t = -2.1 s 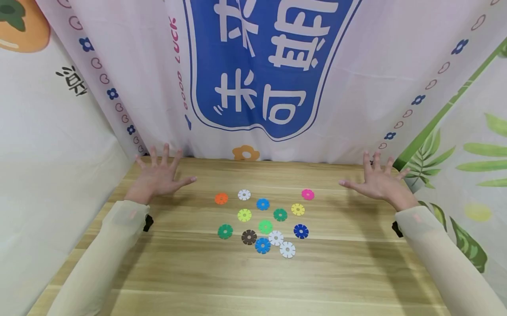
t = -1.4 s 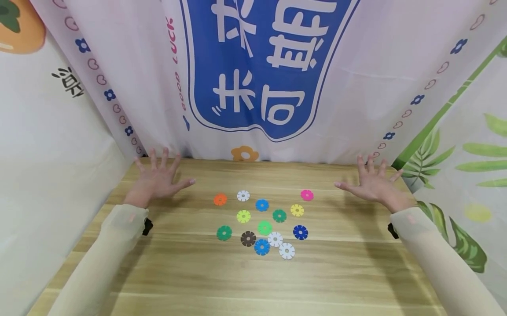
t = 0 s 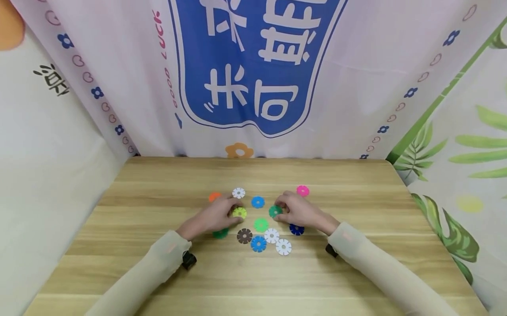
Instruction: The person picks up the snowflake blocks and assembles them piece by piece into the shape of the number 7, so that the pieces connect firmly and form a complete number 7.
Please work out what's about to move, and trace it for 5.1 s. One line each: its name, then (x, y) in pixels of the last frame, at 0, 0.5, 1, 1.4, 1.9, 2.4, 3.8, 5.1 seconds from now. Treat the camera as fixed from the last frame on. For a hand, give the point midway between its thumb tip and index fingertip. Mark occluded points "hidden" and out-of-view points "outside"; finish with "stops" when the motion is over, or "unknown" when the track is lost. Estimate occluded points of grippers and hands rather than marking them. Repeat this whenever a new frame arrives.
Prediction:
lime yellow snowflake block: (239, 213) (237, 215) (240, 215) (242, 207) (251, 207) (253, 210) (258, 217) (258, 224)
dark green snowflake block: (276, 212) (274, 211) (273, 210) (273, 208) (271, 206) (268, 208) (269, 213) (266, 216)
left hand: (236, 214) (235, 217) (235, 215) (235, 208) (240, 207) (243, 209) (248, 216) (256, 212)

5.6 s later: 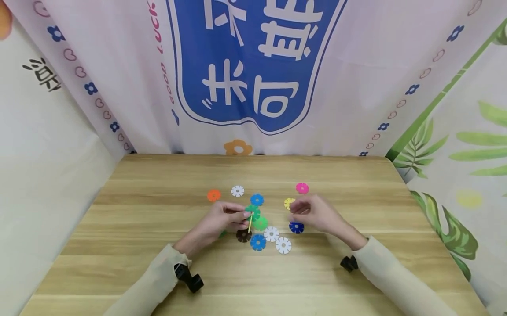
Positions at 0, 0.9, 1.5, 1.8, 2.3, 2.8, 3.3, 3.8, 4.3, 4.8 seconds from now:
lime yellow snowflake block: (250, 222) (252, 227) (252, 229) (250, 227) (252, 227) (251, 230) (247, 230) (246, 231) (254, 198) (246, 205)
dark green snowflake block: (253, 213) (251, 216) (253, 218) (252, 217) (256, 217) (259, 222) (259, 226) (257, 230) (264, 202) (257, 210)
dark blue snowflake block: (296, 226) (294, 228) (296, 234) (300, 234) (280, 210) (272, 211) (268, 217) (269, 223) (274, 202) (266, 213)
left hand: (244, 214) (242, 220) (242, 221) (242, 219) (245, 219) (249, 221) (249, 222) (250, 224) (240, 197) (252, 215)
right hand: (282, 214) (283, 226) (286, 234) (287, 232) (277, 208) (269, 208) (265, 218) (266, 226) (271, 209) (262, 217)

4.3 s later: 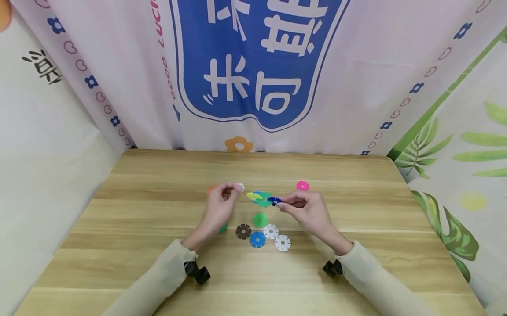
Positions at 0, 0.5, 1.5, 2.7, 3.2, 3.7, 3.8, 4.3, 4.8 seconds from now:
lime yellow snowflake block: (254, 196) (246, 203) (255, 187) (232, 188) (235, 190) stops
dark green snowflake block: (265, 200) (257, 207) (264, 194) (239, 197) (241, 199) (243, 198) stops
dark blue snowflake block: (275, 200) (266, 211) (273, 199) (245, 204) (247, 206) (250, 206) (251, 206) (254, 202) (256, 203)
pink snowflake block: (303, 186) (303, 186) (303, 186) (303, 186) (303, 189) (300, 194) (298, 192) (275, 203) (271, 207)
left hand: (240, 194) (252, 212) (260, 210) (235, 206) (237, 207) (240, 207) (240, 207) (245, 204) (247, 207)
right hand: (271, 207) (262, 214) (271, 202) (297, 181) (294, 187) (293, 189) (292, 189) (272, 203) (267, 210)

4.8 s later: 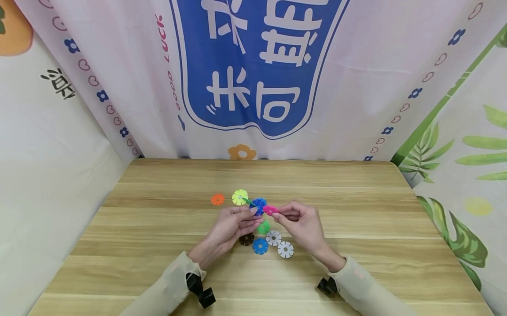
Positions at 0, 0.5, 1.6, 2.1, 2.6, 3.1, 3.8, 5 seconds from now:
lime yellow snowflake block: (240, 197) (237, 201) (240, 204) (241, 203) (239, 201) (240, 197) (231, 183) (227, 189)
dark green snowflake block: (248, 202) (246, 204) (249, 209) (250, 209) (249, 205) (251, 199) (240, 191) (233, 196)
dark blue snowflake block: (257, 208) (255, 210) (259, 213) (259, 212) (259, 210) (261, 202) (246, 200) (240, 204)
pink snowflake block: (271, 211) (270, 212) (271, 214) (271, 215) (268, 211) (270, 205) (256, 208) (247, 210)
left hand: (249, 212) (249, 213) (251, 217) (252, 217) (252, 216) (257, 211) (246, 209) (237, 212)
right hand: (268, 214) (266, 217) (267, 220) (266, 220) (263, 218) (267, 210) (258, 215) (285, 211)

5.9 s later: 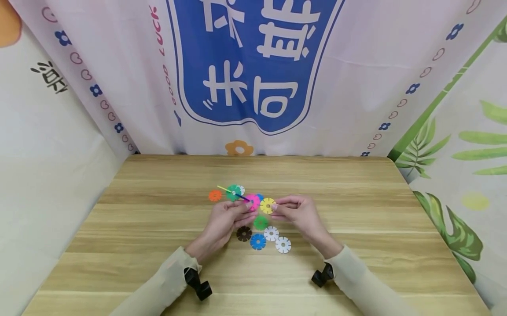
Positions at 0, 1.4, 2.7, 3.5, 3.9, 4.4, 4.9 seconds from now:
lime yellow snowflake block: (225, 189) (222, 195) hidden (225, 265) (220, 270) (222, 273) (230, 269)
dark green snowflake block: (234, 193) (231, 199) hidden (230, 253) (225, 257) (227, 260) (235, 256)
dark blue snowflake block: (243, 198) (240, 203) (248, 208) (236, 241) (230, 244) (232, 247) (239, 243)
pink snowflake block: (252, 203) (250, 208) (258, 205) (240, 229) (234, 231) (236, 234) (242, 230)
yellow snowflake block: (268, 206) (260, 210) (268, 200) (246, 218) (239, 221) (241, 223) (246, 219)
white snowflake block: (283, 245) (283, 245) (283, 245) (283, 245) (283, 243) (282, 238) (268, 216)
left hand: (243, 206) (243, 210) (248, 218) (235, 221) (229, 224) (231, 227) (235, 221)
right hand: (267, 205) (255, 213) (266, 200) (252, 214) (273, 237) (275, 241) (265, 216)

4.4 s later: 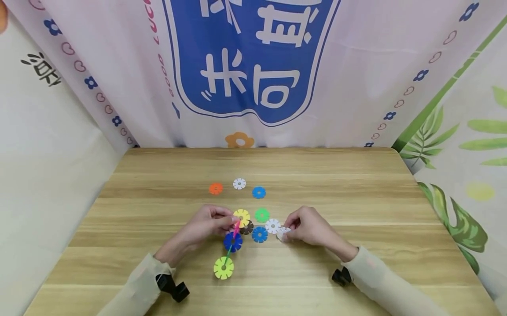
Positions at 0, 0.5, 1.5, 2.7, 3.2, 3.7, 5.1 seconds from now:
lime yellow snowflake block: (223, 268) (231, 264) (255, 257) (245, 270) (249, 264) (240, 265) (240, 264)
dark green snowflake block: (228, 255) (236, 251) (254, 245) (246, 256) (250, 250) (240, 252) (241, 250)
dark blue snowflake block: (233, 241) (239, 237) (252, 231) (248, 243) (251, 237) (241, 238) (242, 237)
pink snowflake block: (237, 228) (243, 224) (251, 219) (250, 229) (252, 224) (241, 225) (241, 224)
yellow snowflake block: (242, 218) (247, 214) (250, 207) (251, 219) (254, 213) (242, 215) (242, 214)
white snowflake block: (284, 233) (269, 210) (264, 205) (264, 218) (265, 213) (254, 212) (253, 211)
white snowflake block: (273, 226) (273, 226) (273, 226) (273, 226) (273, 226) (273, 226) (271, 216)
left hand: (231, 221) (236, 215) (241, 211) (242, 222) (244, 217) (234, 218) (235, 216)
right hand: (276, 236) (266, 210) (262, 206) (257, 221) (258, 216) (263, 226) (267, 214)

